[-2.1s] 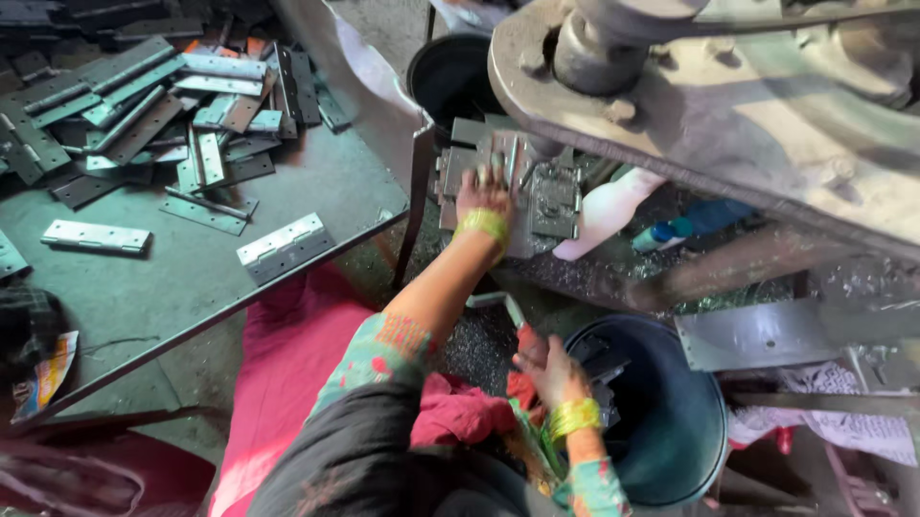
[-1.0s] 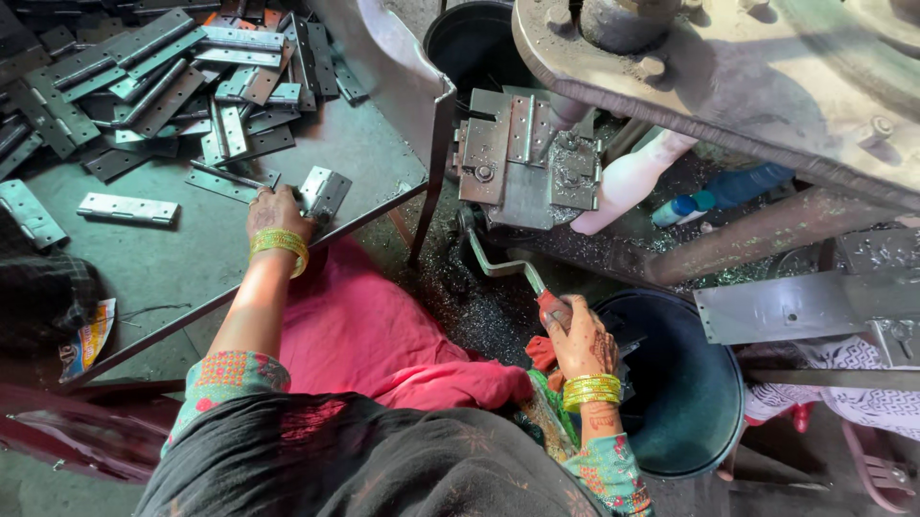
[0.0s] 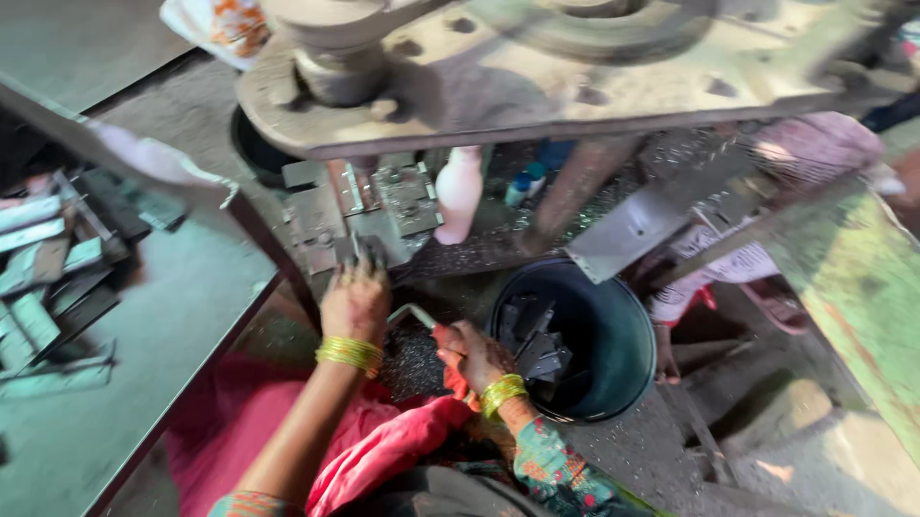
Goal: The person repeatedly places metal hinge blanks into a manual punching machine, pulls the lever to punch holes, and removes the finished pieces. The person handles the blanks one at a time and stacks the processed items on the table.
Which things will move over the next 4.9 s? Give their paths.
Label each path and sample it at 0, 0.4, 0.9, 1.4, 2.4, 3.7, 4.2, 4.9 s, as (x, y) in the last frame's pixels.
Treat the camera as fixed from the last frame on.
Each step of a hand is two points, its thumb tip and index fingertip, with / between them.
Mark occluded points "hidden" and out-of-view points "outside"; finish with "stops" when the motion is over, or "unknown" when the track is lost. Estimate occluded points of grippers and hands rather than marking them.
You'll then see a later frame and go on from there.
steel hinge: (359, 256) (377, 236) (371, 222) (364, 209) (359, 186) (389, 254) (376, 222) (367, 190)
left hand: (361, 278)/(365, 252) (390, 275)/(379, 252) (378, 245)/(377, 244) (381, 235)/(374, 233) (364, 217)/(362, 211) (394, 265)/(383, 252) (386, 242)/(381, 229) (378, 230)/(374, 229)
right hand: (443, 355)/(449, 340) (450, 357)/(464, 334) (439, 366)/(455, 341) (442, 358)/(460, 340) (448, 351)/(465, 335) (447, 354)/(468, 325) (444, 358)/(464, 338) (451, 356)/(470, 333)

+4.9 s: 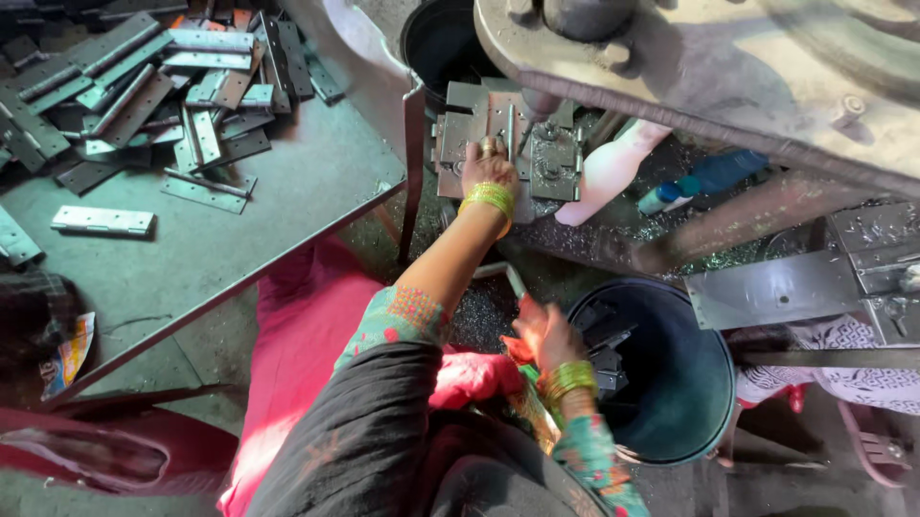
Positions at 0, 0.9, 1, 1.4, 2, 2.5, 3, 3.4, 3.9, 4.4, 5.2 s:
bent metal lever with red handle: (516, 283) (518, 283) (516, 287) (529, 266) (545, 261) (520, 249) (520, 255) (514, 258) (526, 287) (519, 267) (517, 279)
steel hinge: (509, 132) (511, 120) (511, 112) stops
steel hinge: hidden hidden hidden hidden hidden (328, 189) (332, 186) (418, 194) (537, 253) (509, 181) (510, 168)
left hand: (500, 177)/(496, 174) (501, 156)/(498, 150) (502, 159)/(498, 150) (372, 177)/(370, 169) (258, 129)/(254, 94) (299, 191)/(294, 179) (298, 186)/(302, 176) (413, 221)/(407, 201) (514, 255)/(520, 240) (501, 235)/(496, 208) (501, 198)/(499, 197)
right hand: (514, 328)/(541, 315) (514, 325)/(544, 309) (509, 324)/(536, 305) (555, 309)/(574, 288) (574, 277)/(592, 261) (541, 279)/(561, 263) (536, 295)/(555, 273) (515, 278)/(535, 242) (552, 275)/(573, 250) (534, 318)/(545, 287) (518, 320)/(541, 307)

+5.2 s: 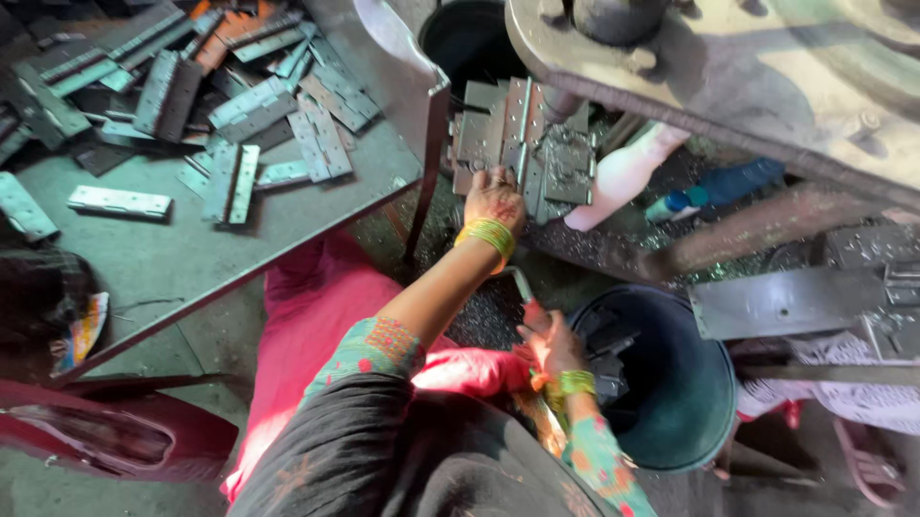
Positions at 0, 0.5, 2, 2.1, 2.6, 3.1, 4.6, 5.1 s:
steel hinge: (520, 175) (522, 147) (522, 176) (522, 215) (520, 192) (522, 173) (525, 130) (525, 117)
left hand: (511, 205)/(508, 204) (515, 183)/(510, 181) (526, 229)/(525, 179) (526, 223)/(542, 205) (527, 227)/(517, 199) (512, 196)/(514, 180) (514, 172)/(519, 152) (471, 177)/(476, 156)
right hand: (522, 326)/(545, 315) (529, 325)/(542, 319) (535, 319)/(559, 292) (528, 324)/(550, 292) (520, 331)/(548, 306) (513, 325)/(530, 312) (532, 326)/(559, 305) (533, 324)/(558, 308)

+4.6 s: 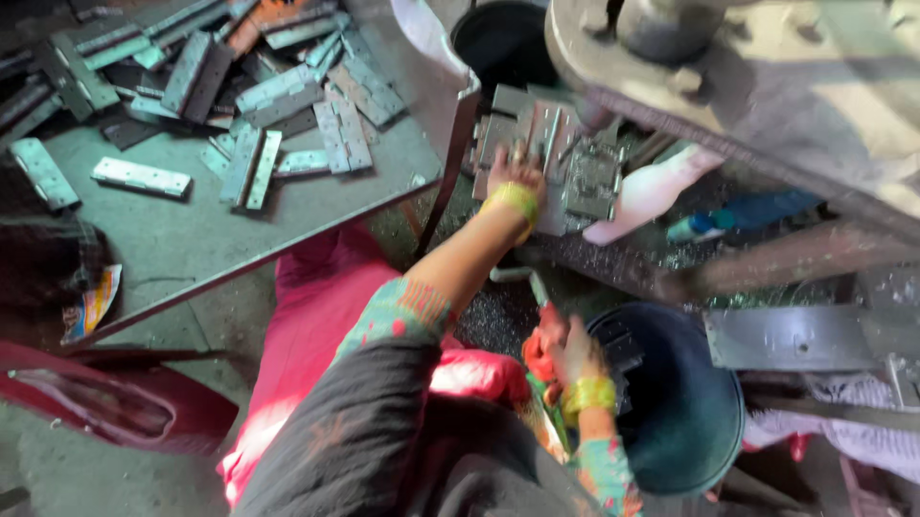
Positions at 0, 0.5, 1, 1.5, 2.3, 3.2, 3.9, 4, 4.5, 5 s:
steel hinge: (342, 136) (342, 136) (356, 127) (458, 154) (545, 184) (549, 147) (552, 127) (552, 128) (547, 202) (538, 206)
left hand: (536, 179)/(543, 160) (491, 182)/(498, 160) (345, 154)/(335, 145) (451, 174)/(461, 158) (530, 206)/(531, 192) (538, 188)/(538, 174) (541, 163)/(538, 147) (543, 165)/(541, 144) (559, 226)/(570, 210) (535, 216)/(538, 187)
right hand: (540, 337)/(569, 318) (540, 336)/(567, 322) (561, 309)/(581, 295) (558, 312)/(577, 288) (518, 340)/(543, 326) (524, 336)/(551, 326) (519, 336)/(548, 321) (520, 335)/(548, 320) (532, 333)/(563, 318) (531, 335)/(565, 313)

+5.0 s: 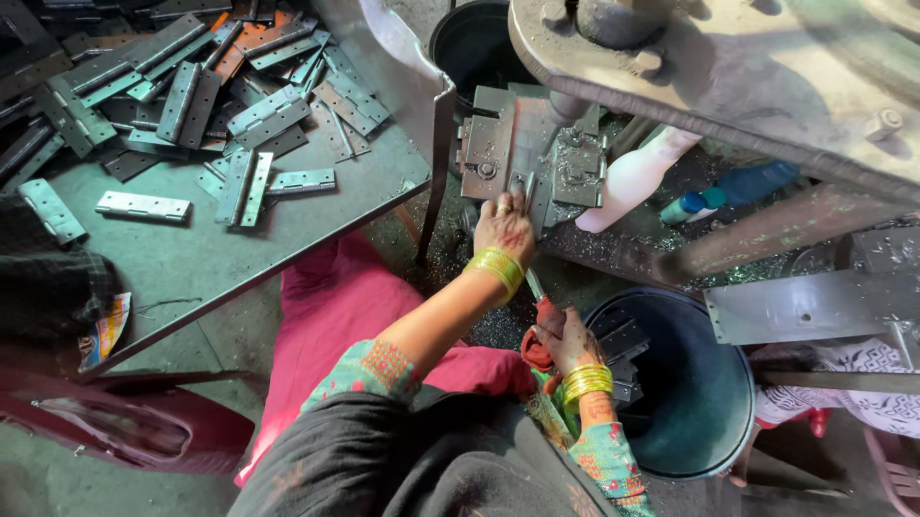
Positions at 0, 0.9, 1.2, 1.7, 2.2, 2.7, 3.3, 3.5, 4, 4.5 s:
bent metal lever with red handle: (533, 283) (529, 292) (535, 282) (531, 287) (534, 283) (533, 288) (547, 273) (546, 279) (512, 289) (533, 279)
steel hinge: (528, 201) (530, 155) (534, 139) (533, 124) (534, 127) (533, 124) stops
steel hinge: (302, 181) (302, 181) (302, 181) (302, 181) (302, 181) (302, 181) (327, 175) (349, 184) (512, 231) (542, 185)
left hand: (527, 212)/(527, 183) (528, 195)/(521, 197) (528, 181)/(524, 182) (525, 166)/(520, 154) (528, 165)/(527, 151) (526, 160)/(520, 148) (317, 174)/(323, 160) (320, 179)/(328, 175) (496, 240)/(503, 234) (524, 192)/(527, 184)
right hand: (534, 329)/(566, 305) (531, 334)/(550, 309) (534, 328)/(559, 317) (537, 330)/(563, 324) (537, 325)/(570, 314) (533, 333)/(556, 325) (554, 316)/(585, 306) (549, 324)/(579, 309) (504, 272)/(519, 237) (553, 298)/(577, 261)

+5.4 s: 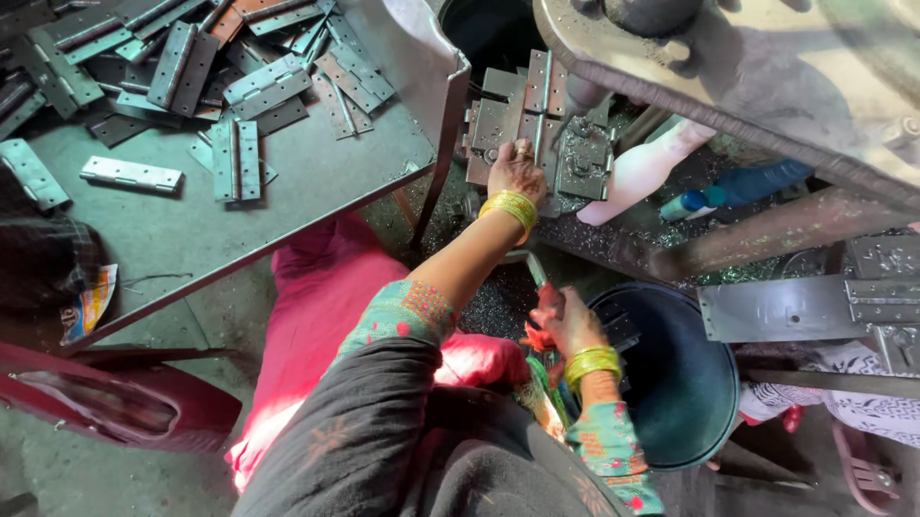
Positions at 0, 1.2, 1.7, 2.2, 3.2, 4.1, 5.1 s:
steel hinge: (539, 145) (542, 116) (536, 176) (537, 163) (544, 126) (546, 112) (546, 112)
steel hinge: (236, 159) (236, 159) (236, 159) (236, 159) (236, 159) (232, 161) (539, 177)
left hand: (530, 186)/(522, 185) (522, 167)/(520, 154) (557, 186)/(552, 184) (528, 196)/(522, 192) (528, 169)/(526, 158) (262, 156)/(244, 135) (535, 200)/(534, 174)

